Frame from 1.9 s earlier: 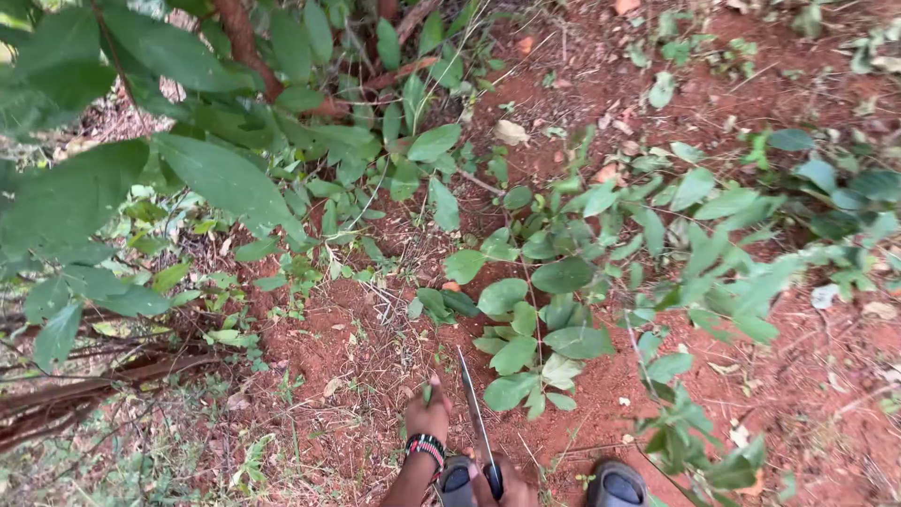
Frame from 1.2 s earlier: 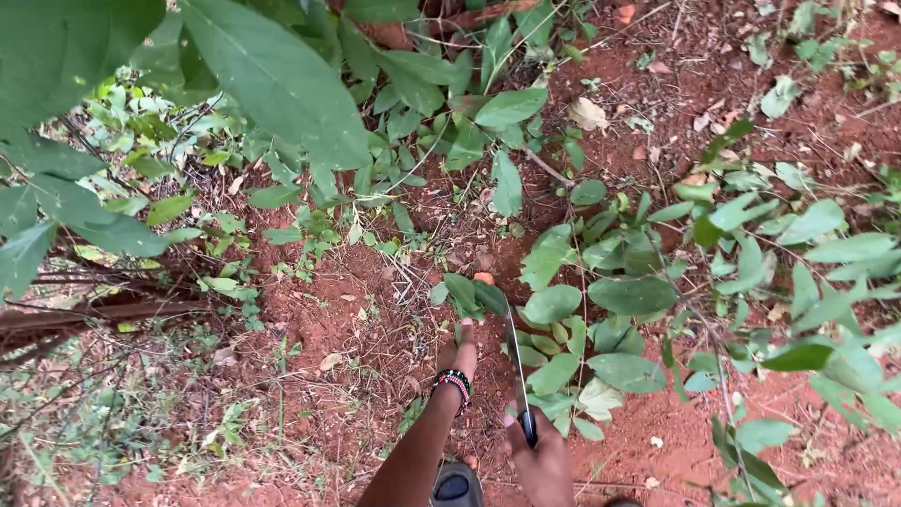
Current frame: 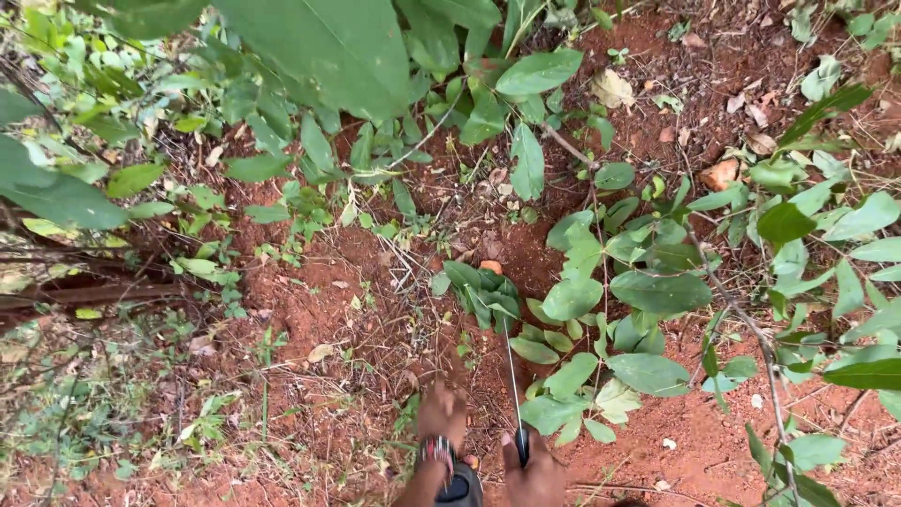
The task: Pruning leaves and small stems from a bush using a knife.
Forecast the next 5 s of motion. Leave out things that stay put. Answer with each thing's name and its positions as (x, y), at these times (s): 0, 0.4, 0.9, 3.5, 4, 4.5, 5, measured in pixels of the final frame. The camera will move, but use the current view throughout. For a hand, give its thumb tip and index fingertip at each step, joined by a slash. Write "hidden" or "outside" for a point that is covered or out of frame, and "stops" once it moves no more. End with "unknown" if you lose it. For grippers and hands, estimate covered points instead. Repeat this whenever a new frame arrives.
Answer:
black-handled knife: (517, 400) (497, 351) (496, 328) hidden hidden hidden hidden
left hand: (463, 387)/(446, 384) (463, 455)/(457, 443) (445, 443)/(441, 434) unknown
right hand: (505, 435)/(517, 423) (489, 398)/(520, 371) (490, 383)/(518, 346) unknown

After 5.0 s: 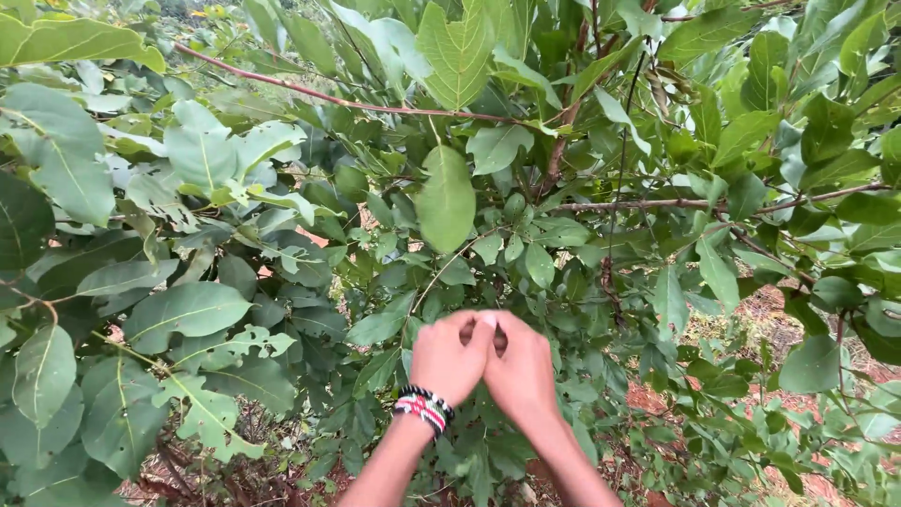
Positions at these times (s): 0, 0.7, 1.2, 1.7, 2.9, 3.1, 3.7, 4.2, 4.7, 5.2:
long thin reddish branch with leaves: (366, 107) (366, 107) (391, 187) (438, 247) (466, 328) (478, 335) hidden hidden hidden hidden
left hand: (485, 319)/(484, 323) (390, 145)/(374, 118) (379, 164)/(402, 148) (430, 124)/(435, 122) (560, 162)/(557, 164) (568, 163)/(564, 165) (573, 183)/(572, 176) (583, 190)/(581, 184) (586, 194)/(580, 182) (595, 202)/(582, 173)
right hand: (481, 330)/(477, 320) (450, 148)/(437, 157) (453, 143)/(431, 154) (468, 212)/(453, 221) (562, 270)/(569, 296) (617, 161)/(636, 171) (580, 141)/(598, 132) (572, 151)/(585, 153) (564, 155)/(586, 146) (570, 167)/(592, 162)

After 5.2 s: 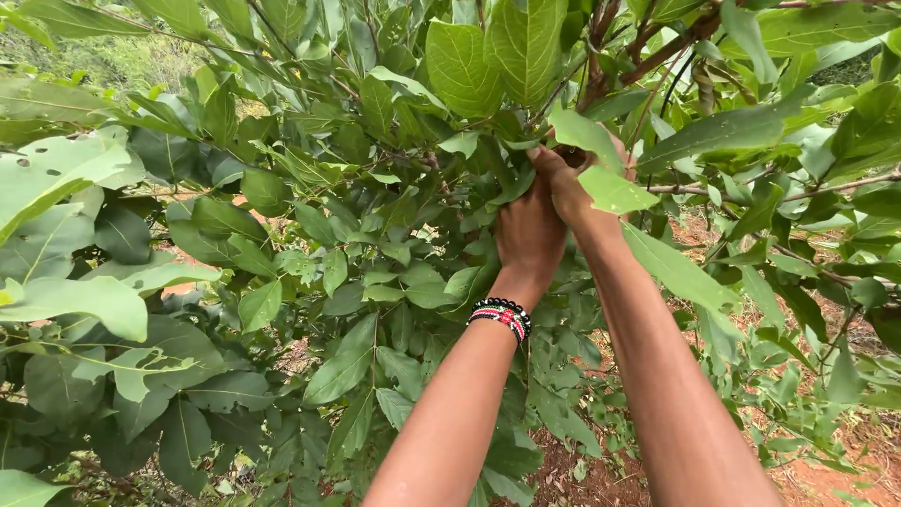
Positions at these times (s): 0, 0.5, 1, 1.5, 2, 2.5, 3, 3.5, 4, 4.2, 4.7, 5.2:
long thin reddish branch with leaves: hidden (484, 385) (463, 338) (497, 323) (513, 329) (491, 351) (501, 344) (512, 336) (523, 329) (536, 339) (637, 258) (503, 312)
left hand: (562, 189)/(544, 155) (554, 185)/(552, 172) (513, 160)/(510, 172) (515, 155)/(513, 177) (519, 203)/(506, 202) (513, 167)/(501, 159) (531, 130)/(501, 142) (528, 138)/(516, 132) (517, 145)/(514, 137) (516, 142)/(512, 147) (499, 133)/(505, 129) (488, 143)/(488, 149)
right hand: (535, 153)/(559, 144) (541, 139)/(562, 130) (544, 188)/(572, 166) (506, 286)/(492, 319) (505, 293)/(506, 330) (505, 298)/(486, 314) (511, 306)/(525, 300) (506, 320)/(522, 299) (532, 318)/(532, 300) (564, 301)/(559, 293) (668, 250)/(624, 254) (576, 280)/(533, 274)

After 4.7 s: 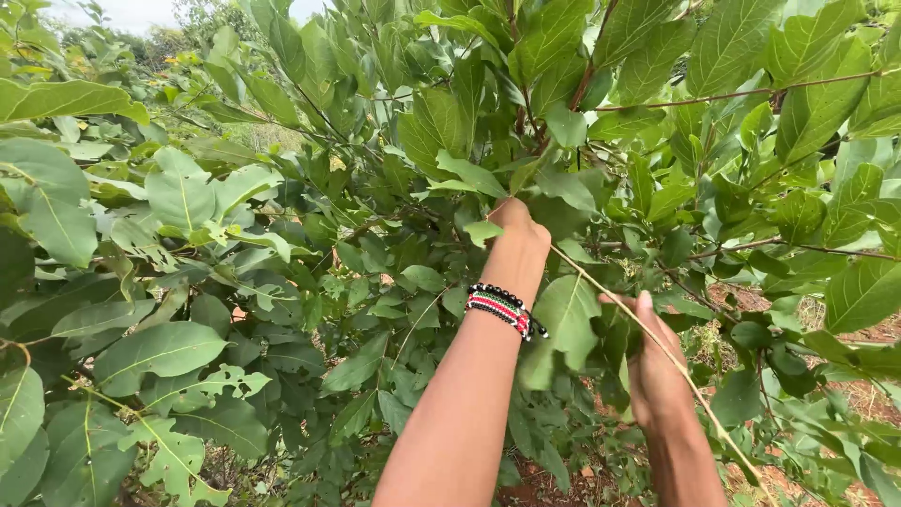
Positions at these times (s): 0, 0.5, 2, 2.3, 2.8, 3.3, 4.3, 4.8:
long thin reddish branch with leaves: (626, 310) (513, 344) (413, 301) (409, 313) (392, 341) (489, 322) hidden hidden
left hand: (518, 206)/(523, 203) (508, 212)/(508, 217) (504, 200)/(499, 196) (505, 196)/(502, 196) (523, 208)/(524, 208) (506, 211)/(519, 215) unknown
right hand: (644, 302)/(612, 304) (556, 312)/(530, 308) (520, 400)/(524, 370) (539, 407)/(534, 385) (550, 301)/(539, 294) (579, 233)/(559, 239) outside outside

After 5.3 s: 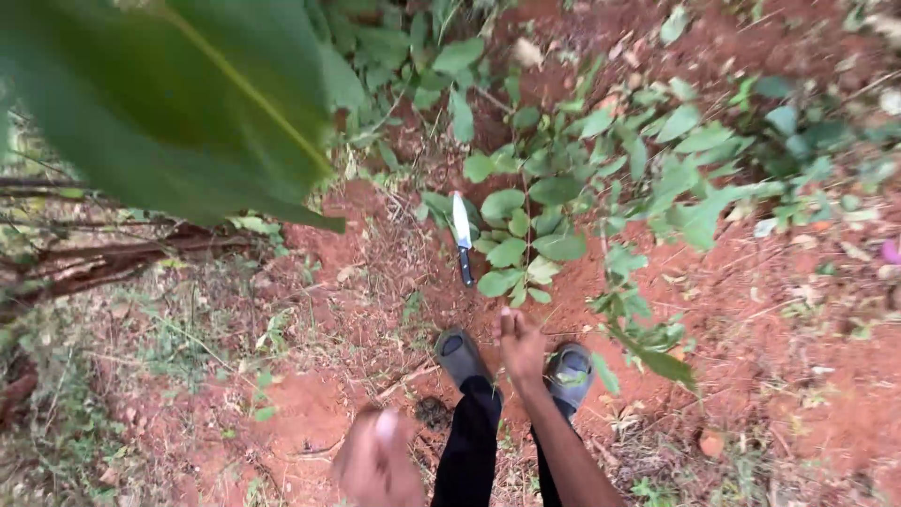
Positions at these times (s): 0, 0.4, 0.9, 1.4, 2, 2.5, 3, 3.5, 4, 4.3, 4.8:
black-handled knife: (463, 237) (463, 237) (463, 237) (463, 237) (454, 231) (443, 230) (449, 201) (543, 140) (585, 65) (640, 45) hidden
left hand: (398, 402)/(409, 407) (445, 313)/(454, 321) (471, 270)/(477, 273) (476, 246)/(477, 247) (477, 245)/(484, 255) (462, 234)/(464, 244) (466, 203)/(473, 209) (532, 123)/(537, 135) (569, 53)/(575, 82) (596, 20)/(602, 51) outside
right hand: (506, 312)/(497, 323) (500, 301)/(499, 307) (493, 267)/(495, 273) (494, 251)/(501, 254) (497, 259)/(495, 263) (469, 255)/(472, 249) (473, 229)/(482, 224) (543, 164)/(551, 156) (572, 106)/(599, 104) (608, 80)/(637, 66) outside

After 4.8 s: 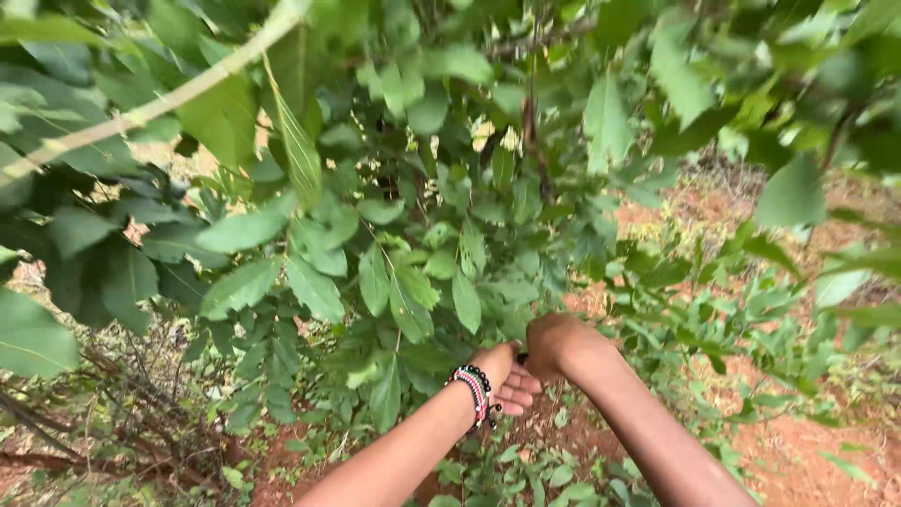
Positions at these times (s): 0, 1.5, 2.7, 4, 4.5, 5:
black-handled knife: (522, 358) outside outside outside outside outside
long thin reddish branch with leaves: (183, 93) (275, 60) (337, 80) (349, 153) (341, 169) (357, 141)
left hand: (516, 342)/(530, 372) outside outside outside outside outside
right hand: (538, 363)/(546, 356) outside/(703, 37) outside (471, 1)/outside outside outside

